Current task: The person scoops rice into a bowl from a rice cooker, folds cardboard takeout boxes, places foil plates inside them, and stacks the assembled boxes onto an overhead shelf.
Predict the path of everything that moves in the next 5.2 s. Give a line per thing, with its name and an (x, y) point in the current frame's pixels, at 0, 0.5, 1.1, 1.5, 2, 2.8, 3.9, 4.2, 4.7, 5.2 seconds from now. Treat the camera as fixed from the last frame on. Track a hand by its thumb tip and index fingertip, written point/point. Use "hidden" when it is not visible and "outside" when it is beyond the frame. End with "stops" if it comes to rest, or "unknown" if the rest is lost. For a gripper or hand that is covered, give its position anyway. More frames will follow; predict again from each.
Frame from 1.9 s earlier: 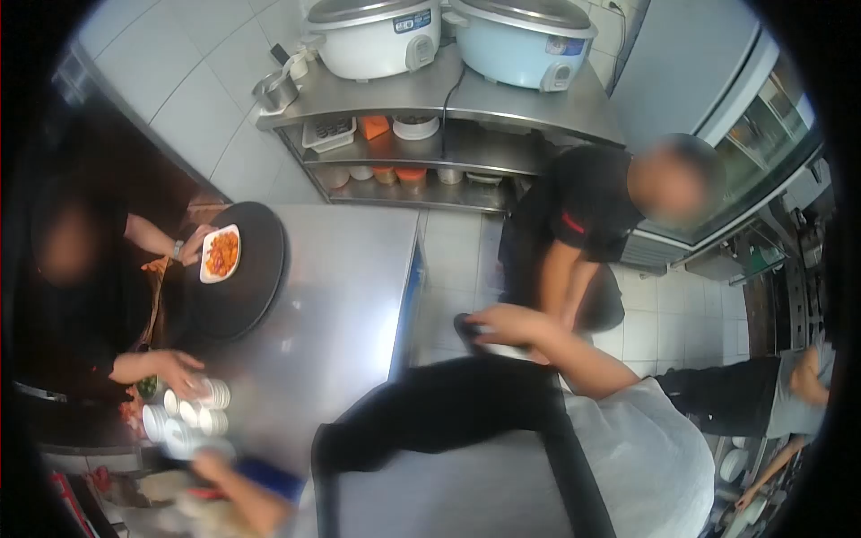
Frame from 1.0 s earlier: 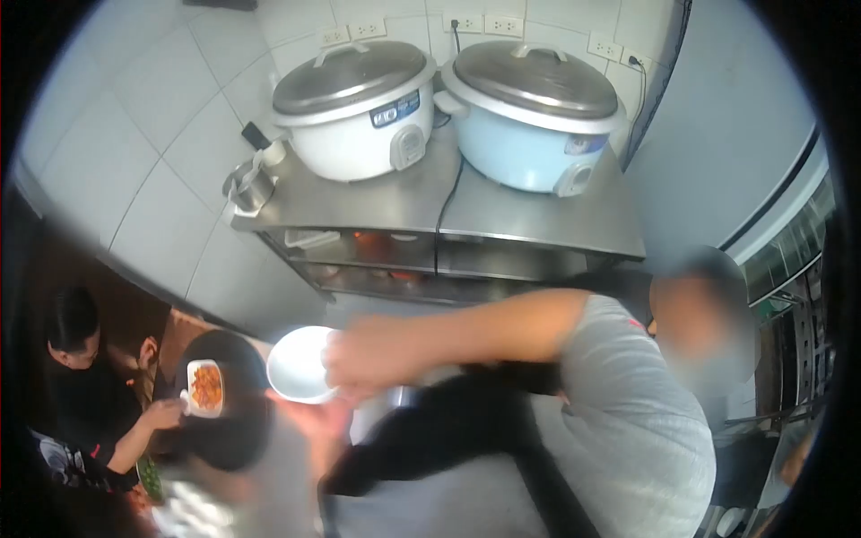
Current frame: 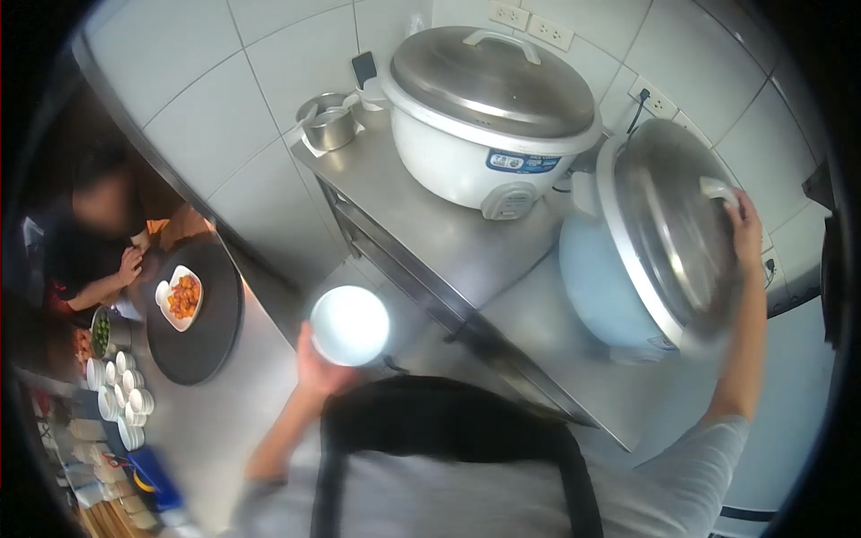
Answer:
white rice bowl: (350, 325) (298, 302) (271, 248) (244, 270) (245, 234) (615, 124) (635, 135) stops
steel lid of the blue rice cooker: (683, 229) (550, 71) (528, 62) stops
translucent white rice paddle: (331, 116) (331, 116) (331, 116) (322, 122) (316, 114) (678, 190) (620, 228) (671, 201) (654, 217) (630, 238)
left hand: (300, 322)/(339, 305) (258, 313)/(287, 289) (238, 259)/(265, 242) (214, 286)/(233, 267) (210, 250)/(228, 232) (610, 128)/(592, 103) (656, 164)/(622, 115) stops
right hand: (730, 203)/(733, 187) (584, 38)/(576, 22) (339, 39)/(349, 38) (316, 113)/(321, 109) (307, 93)/(308, 90) (697, 191)/(694, 194) (645, 220)/(642, 226) (688, 194)/(687, 200) (656, 208)/(653, 212) (647, 238)/(644, 241)

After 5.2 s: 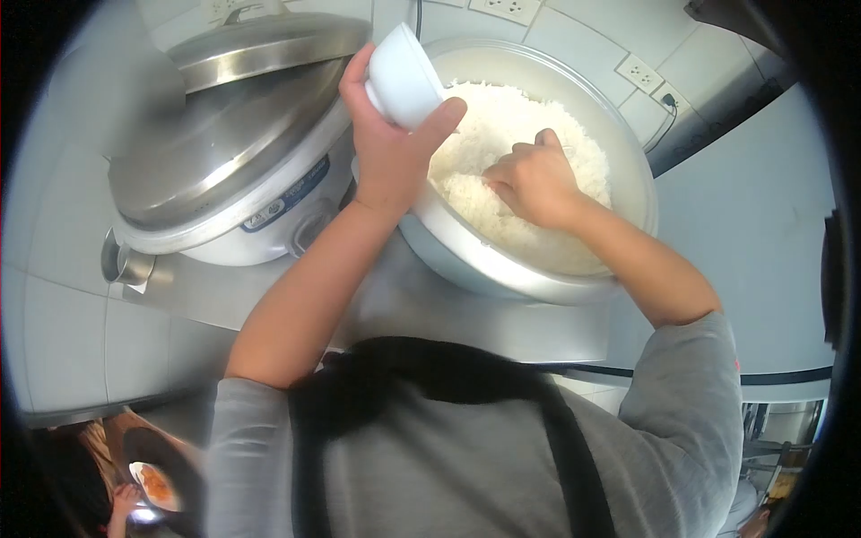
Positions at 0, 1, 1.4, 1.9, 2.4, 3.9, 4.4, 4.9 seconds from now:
white rice bowl: (405, 78) (509, 85) (428, 51) (390, 51) (395, 55) (524, 75) (497, 51) (496, 68)
translucent white rice paddle: (478, 182) (573, 13) (519, 46) (459, 90) (440, 143) (575, 27) (576, 51) (566, 58)
left hand: (464, 107)/(372, 52) (450, 38)/(496, 61) (358, 27)/(418, 28) (318, 56)/(376, 32) (343, 50)/(365, 39) (495, 26)/(517, 51) (438, 11)/(495, 23) (439, 23)/(512, 39)
right hand: (498, 184)/(496, 188) (619, 41)/(614, 24) (555, 49)/(550, 42) (481, 100)/(482, 107) (467, 152)/(470, 154) (638, 77)/(615, 43) (632, 105)/(621, 65) (621, 115)/(614, 82)

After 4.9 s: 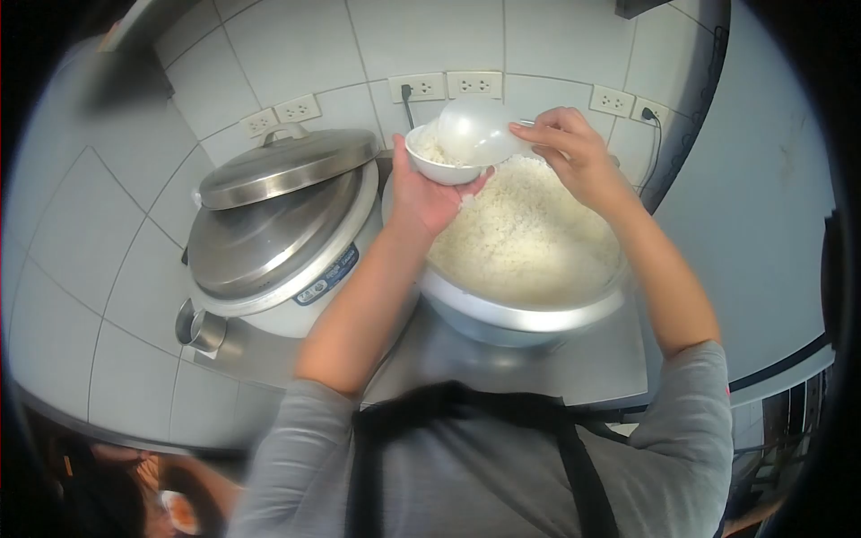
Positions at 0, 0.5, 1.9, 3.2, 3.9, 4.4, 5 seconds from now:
white rice bowl: (445, 156) (445, 151) (421, 149) (414, 199) (245, 370) (225, 521) outside
translucent white rice paddle: (478, 132) (456, 142) (456, 101) (425, 189) (247, 350) (200, 484) (257, 361)
left hand: (394, 137)/(453, 128) (392, 133)/(450, 122) (364, 139)/(423, 124) (353, 172)/(429, 170) (186, 390)/(222, 355) outside/(202, 517) outside
right hand: (543, 154)/(515, 133) (516, 152)/(485, 129) (509, 144)/(479, 115) (496, 184)/(452, 182) (258, 376)/(217, 387) (201, 516)/(188, 521) (252, 418)/(242, 400)

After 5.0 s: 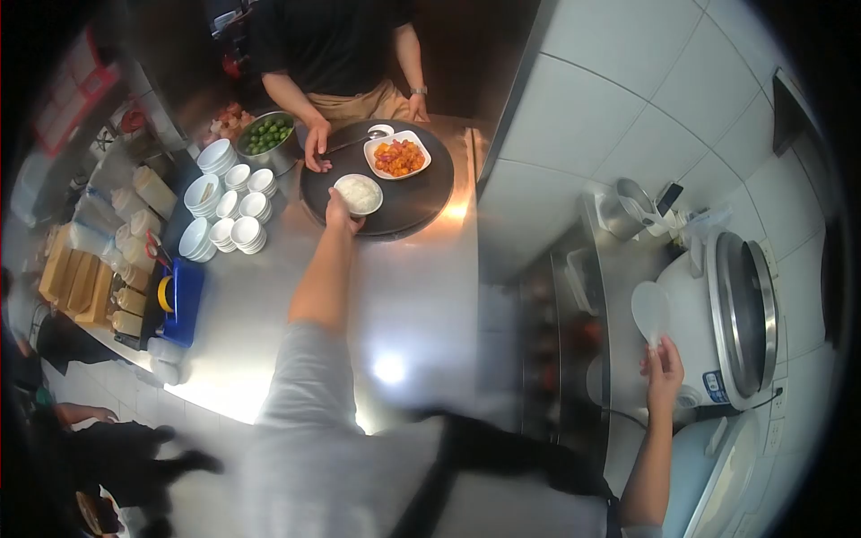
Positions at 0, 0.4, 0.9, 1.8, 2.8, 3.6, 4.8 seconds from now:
white rice bowl: (358, 195) (352, 191) (375, 164) hidden hidden hidden hidden
steel lid of the blue rice cooker: (761, 312) (761, 312) (761, 312) (760, 306) (753, 440) (722, 487) hidden
translucent white rice paddle: (651, 316) (648, 252) (635, 209) (628, 205) stops
left hand: (330, 189)/(346, 191) (327, 186)/(323, 191) (508, 357)/(509, 325) (505, 378)/(507, 357) (501, 379)/(502, 359) (498, 384)/(505, 372) (364, 504)/(362, 491)
right hand: (652, 352)/(659, 334) (663, 288)/(663, 271) (655, 204)/(653, 200) (784, 291)/(786, 289) (781, 452)/(790, 441) (750, 499)/(760, 490) outside

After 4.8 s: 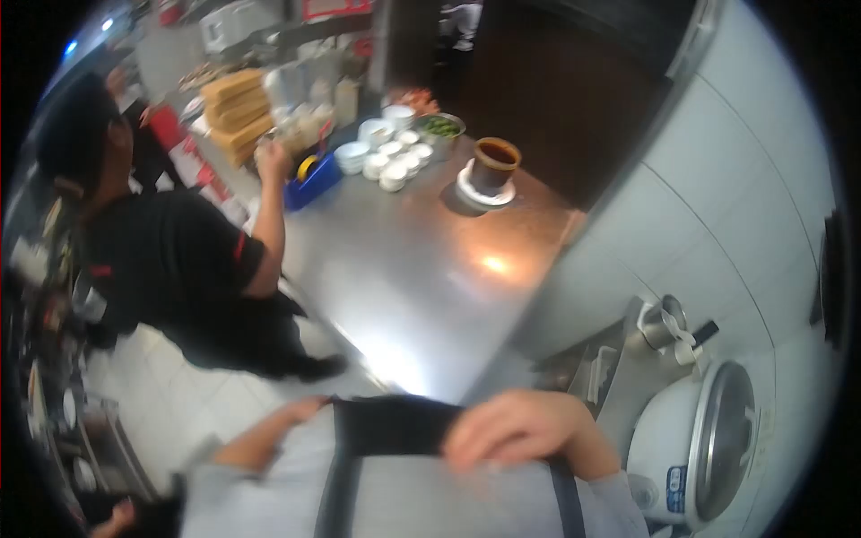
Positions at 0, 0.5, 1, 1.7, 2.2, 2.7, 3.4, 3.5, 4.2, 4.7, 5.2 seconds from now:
left hand: (322, 413)/(328, 404) (328, 425)/(330, 413) (240, 404)/(239, 391) (173, 324)/(173, 320) unknown
right hand: (489, 470)/(466, 468) (537, 516)/outside (180, 416)/(152, 399) (127, 214)/(109, 236) (110, 192)/(108, 198) (115, 162)/(117, 165) (188, 140)/(188, 138) (187, 135)/(188, 133) (206, 136)/(211, 132) (209, 130)/(212, 133) (155, 96)/(165, 94)

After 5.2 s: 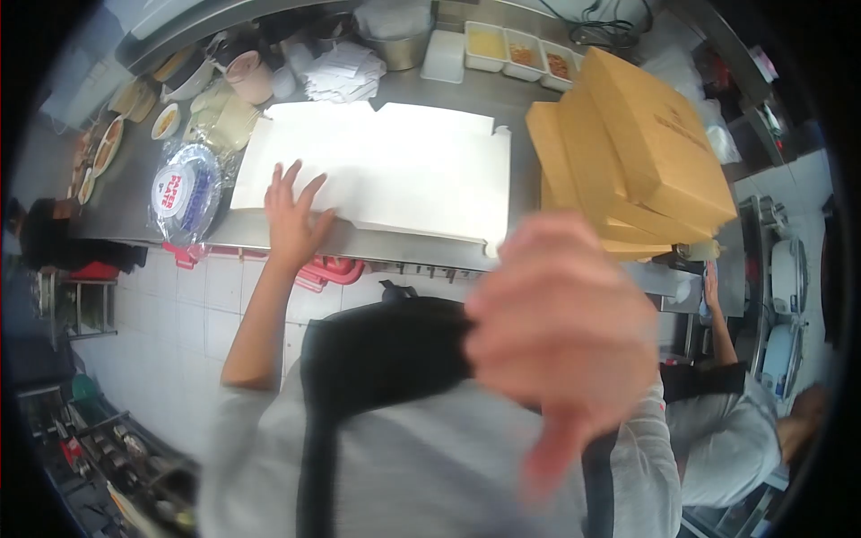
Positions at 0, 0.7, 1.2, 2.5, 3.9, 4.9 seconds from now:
flat white cardboard box blank: (374, 172) (377, 186) (369, 179) (391, 171) (395, 176) (384, 194)
left hand: (329, 212)/(325, 178) (447, 251)/(453, 236) (439, 237)/(438, 232) (292, 232)/(300, 204) (373, 255)/(376, 248) (284, 212)/(281, 201)
right hand: (491, 459)/(497, 350) (516, 264)/(498, 251) (488, 262)/(488, 254) (474, 241)/(468, 226) (383, 302)/(373, 283) (430, 253)/(457, 231)

